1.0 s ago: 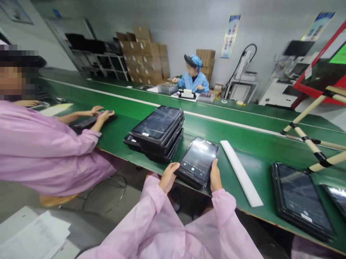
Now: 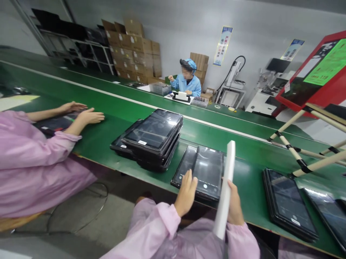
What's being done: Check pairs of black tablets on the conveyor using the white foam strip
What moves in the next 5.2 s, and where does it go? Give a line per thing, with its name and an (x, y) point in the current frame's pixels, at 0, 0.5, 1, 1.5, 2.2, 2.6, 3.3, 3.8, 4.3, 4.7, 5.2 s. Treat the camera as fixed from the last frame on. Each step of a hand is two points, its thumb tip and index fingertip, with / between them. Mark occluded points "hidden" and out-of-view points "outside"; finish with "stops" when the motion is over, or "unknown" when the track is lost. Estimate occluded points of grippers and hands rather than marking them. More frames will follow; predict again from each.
white foam strip: (242, 188) (243, 194) (256, 166) (214, 168) (213, 167) stops
black tablet: (208, 171) (221, 177) stops
black tablet: (185, 165) (185, 165) (192, 168) stops
left hand: (197, 179)/(193, 170) (210, 190)/(209, 177) (174, 171)/(173, 166) (171, 172)/(173, 168) (173, 172)/(175, 169) (176, 171)/(176, 165) (176, 173)/(176, 162) (176, 173)/(175, 161) (181, 178)/(178, 160) (186, 180)/(179, 158) (179, 172)/(176, 158)

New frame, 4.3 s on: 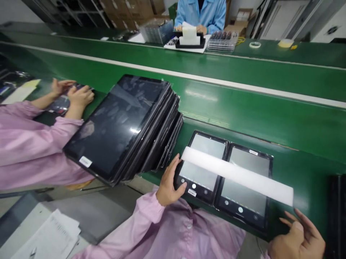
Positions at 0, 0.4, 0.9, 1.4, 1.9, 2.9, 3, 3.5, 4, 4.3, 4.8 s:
white foam strip: (236, 174) (236, 174) (236, 174) (236, 174) (236, 174) (236, 174) (236, 174) (236, 174) (236, 174) (225, 172) (345, 210)
left hand: (185, 181)/(178, 158) (192, 183)/(179, 157) (181, 174)/(176, 156) (178, 174)/(176, 159) (177, 174)/(176, 159) (178, 175)/(174, 159) (179, 180)/(178, 167) (198, 207)/(210, 200) (177, 189)/(177, 174) (177, 185)/(176, 168) (176, 186)/(177, 169)
right hand: (293, 217)/(295, 207) (294, 219)/(298, 210) (293, 221)/(297, 211) (266, 212)/(271, 201) (258, 213)/(268, 203) (256, 212)/(271, 201) (257, 212)/(271, 200) (259, 215)/(271, 202) (294, 227)/(295, 210) (282, 203)/(279, 180) (314, 252)/(334, 244)

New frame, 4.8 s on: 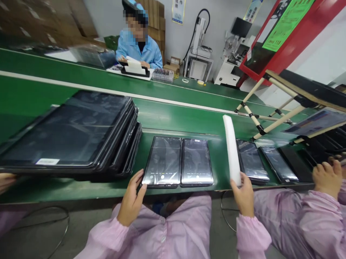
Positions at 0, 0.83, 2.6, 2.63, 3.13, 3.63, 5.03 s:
white foam strip: (232, 150) (225, 162) stops
black tablet: (163, 161) (162, 162) (194, 164) (195, 163) (204, 162) (204, 161) (258, 158)
left hand: (145, 184)/(142, 171) (142, 177)/(138, 166) (181, 166)/(186, 162) (181, 165)/(187, 162) (187, 166)/(197, 164) (188, 173)/(192, 167) (181, 170)/(186, 169)
right hand: (231, 177)/(238, 171) (168, 203)/(174, 185) (215, 175)/(210, 168) (216, 175)/(211, 168) (221, 184)/(214, 179) (212, 179)/(216, 172) (257, 173)/(258, 177)

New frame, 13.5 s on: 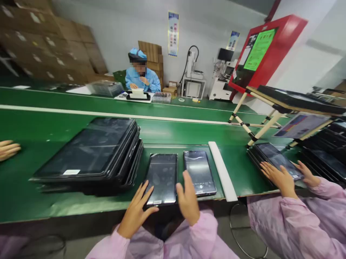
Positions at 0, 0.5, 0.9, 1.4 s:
white foam strip: (222, 169) (222, 169) (222, 169) (218, 160)
left hand: (156, 203)/(155, 186) (177, 159)/(178, 151) (179, 154)/(180, 149) (152, 181)/(146, 168)
right hand: (182, 182)/(186, 171) (215, 169)/(210, 167) (217, 170)/(211, 168) (221, 173)/(224, 167)

